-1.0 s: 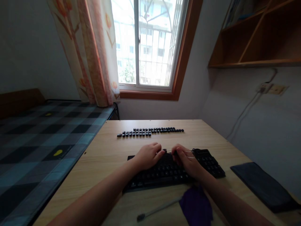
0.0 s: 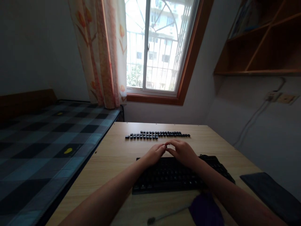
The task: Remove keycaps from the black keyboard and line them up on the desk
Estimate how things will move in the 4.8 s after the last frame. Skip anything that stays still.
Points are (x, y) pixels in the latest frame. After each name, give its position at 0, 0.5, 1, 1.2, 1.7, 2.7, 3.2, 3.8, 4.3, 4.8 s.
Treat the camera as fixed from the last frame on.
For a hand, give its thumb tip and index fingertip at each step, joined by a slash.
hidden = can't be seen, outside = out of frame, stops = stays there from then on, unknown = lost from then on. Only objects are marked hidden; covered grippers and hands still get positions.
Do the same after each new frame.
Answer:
wire keycap puller: (177, 147) hidden hidden hidden (196, 152) (194, 158) (201, 158) (176, 136) (182, 129) hidden
black keycap: (166, 147) (163, 143) (160, 138) stops
black keycap: hidden hidden hidden hidden hidden hidden (187, 161) (167, 144) (163, 142) (164, 140)
left hand: (165, 145)/(169, 151) (165, 149)/(162, 156) (166, 151)/(162, 158) (166, 152)/(162, 158) (166, 150)/(162, 158) (167, 151)/(162, 158) (167, 151)/(162, 158) (167, 138)/(168, 147) (163, 134)/(162, 142) (165, 134)/(165, 141)
right hand: (167, 149)/(165, 146) (164, 143)/(162, 142) (160, 139)/(159, 138) (163, 133)/(162, 135) (196, 147)/(191, 151) (191, 156)/(192, 166) (197, 153)/(197, 161) (173, 132)/(172, 142) (180, 122)/(174, 129) (165, 142)/(164, 137)

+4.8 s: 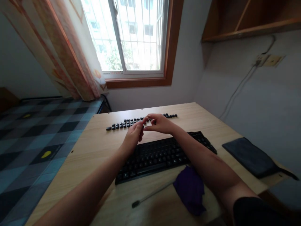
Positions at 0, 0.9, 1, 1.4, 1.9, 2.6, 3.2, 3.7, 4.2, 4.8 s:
wire keycap puller: hidden hidden hidden hidden hidden (180, 107) (191, 112) (185, 129) (181, 133) (183, 136)
black keycap: (142, 128) (159, 126) (159, 126) (155, 124) (149, 122) stops
left hand: (143, 121)/(145, 128) (155, 142)/(152, 144) stops
right hand: (144, 129)/(143, 125) (159, 126)/(158, 125) (159, 125)/(158, 125) (156, 125)/(155, 124) (150, 123)/(148, 122) (180, 103)/(175, 106) (195, 108)/(186, 110) (183, 126)/(182, 129) (178, 136)/(178, 141) (181, 135)/(180, 140)

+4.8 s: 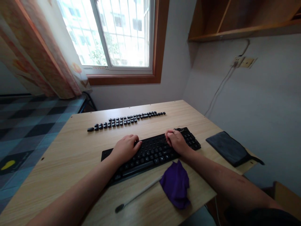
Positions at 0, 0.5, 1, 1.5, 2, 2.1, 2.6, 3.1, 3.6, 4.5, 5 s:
wire keycap puller: (169, 134) (149, 136) (136, 118) hidden hidden hidden hidden hidden (150, 115) (173, 132) (170, 136)
black keycap: hidden (140, 138) (131, 135) (131, 132) (138, 128) (141, 129) (140, 126) (138, 122) stops
left hand: (141, 142)/(138, 144) (141, 141)/(140, 142) (131, 133)/(133, 138) (131, 132)/(135, 135) (132, 133)/(132, 140) (135, 137)/(134, 143) (137, 140)/(136, 145) stops
right hand: (167, 134)/(167, 139) (146, 139)/(145, 143) (130, 123)/(134, 128) (134, 134)/(130, 133) (140, 129)/(139, 128) (143, 129)/(142, 129) (141, 125)/(139, 126) (139, 123)/(137, 123) (149, 106)/(145, 114) (168, 126)/(171, 134) (167, 133)/(171, 142)

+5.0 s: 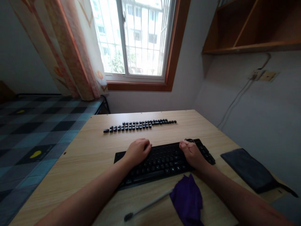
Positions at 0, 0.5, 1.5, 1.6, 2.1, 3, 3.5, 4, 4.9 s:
wire keycap puller: (183, 146) (190, 145) (154, 135) (155, 135) (156, 131) hidden hidden (163, 122) (194, 141)
black keycap: hidden (180, 150) (151, 143) (152, 142) (148, 138) (157, 133) (153, 127) stops
left hand: (151, 145)/(147, 151) (151, 145)/(147, 151) (151, 145)/(150, 148) (151, 144)/(149, 149) (148, 141)/(146, 146) (147, 140)/(146, 147) (147, 140)/(145, 148) (147, 140)/(145, 148) (151, 150)/(149, 149)
right hand: (180, 142)/(184, 152) (187, 136)/(188, 146) (149, 132)/(155, 139) (149, 129)/(157, 138) (154, 133)/(150, 136) (158, 133)/(158, 133) (154, 127)/(153, 128) (159, 118)/(158, 121) (195, 138)/(189, 138)

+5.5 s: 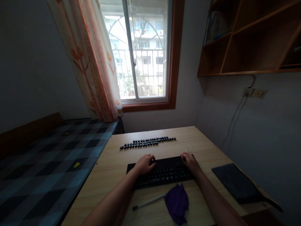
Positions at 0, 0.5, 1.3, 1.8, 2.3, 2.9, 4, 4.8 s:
wire keycap puller: (185, 156) (184, 156) (183, 158) (183, 160) (187, 158) (162, 156) (158, 156) hidden
black keycap: hidden hidden hidden hidden (179, 160) (156, 156) (151, 156) (163, 145)
left hand: (154, 164)/(154, 161) (155, 163)/(155, 161) (156, 163)/(156, 161) (156, 163)/(156, 161) (156, 163)/(156, 161) (155, 161)/(156, 157) (152, 157)/(152, 156) (153, 160)/(153, 155)
right hand: (183, 153)/(184, 159) (182, 152)/(181, 159) (181, 153)/(181, 160) (181, 159)/(181, 165) (188, 152)/(185, 158) (160, 152)/(159, 156) (156, 157)/(153, 156) (164, 144)/(162, 144)

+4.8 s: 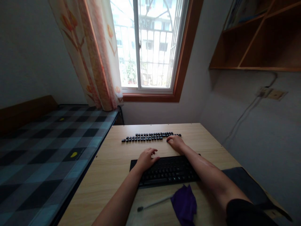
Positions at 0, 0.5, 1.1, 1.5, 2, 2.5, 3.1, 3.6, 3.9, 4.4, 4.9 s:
wire keycap puller: hidden hidden (175, 134) (195, 154) (195, 157) (193, 157) (194, 158) (194, 158) (198, 158) (193, 161) (187, 175)
left hand: (158, 158)/(158, 152) (158, 158)/(158, 153) (158, 159)/(158, 157) (159, 158)/(158, 157) (159, 157)/(158, 158) (159, 158)/(158, 158) (159, 159)/(159, 159) (158, 159)/(159, 159) (158, 159)/(160, 159) (160, 159)/(160, 157) (173, 165)/(172, 167)
right hand: (168, 141)/(167, 141) (166, 138)/(164, 138) (173, 129)/(170, 131) (194, 150)/(192, 153) (193, 152)/(190, 157) (189, 153)/(187, 158) (193, 155)/(188, 156) (193, 155)/(189, 157) (197, 153)/(192, 159) (191, 159)/(190, 166) (181, 175)/(179, 175)

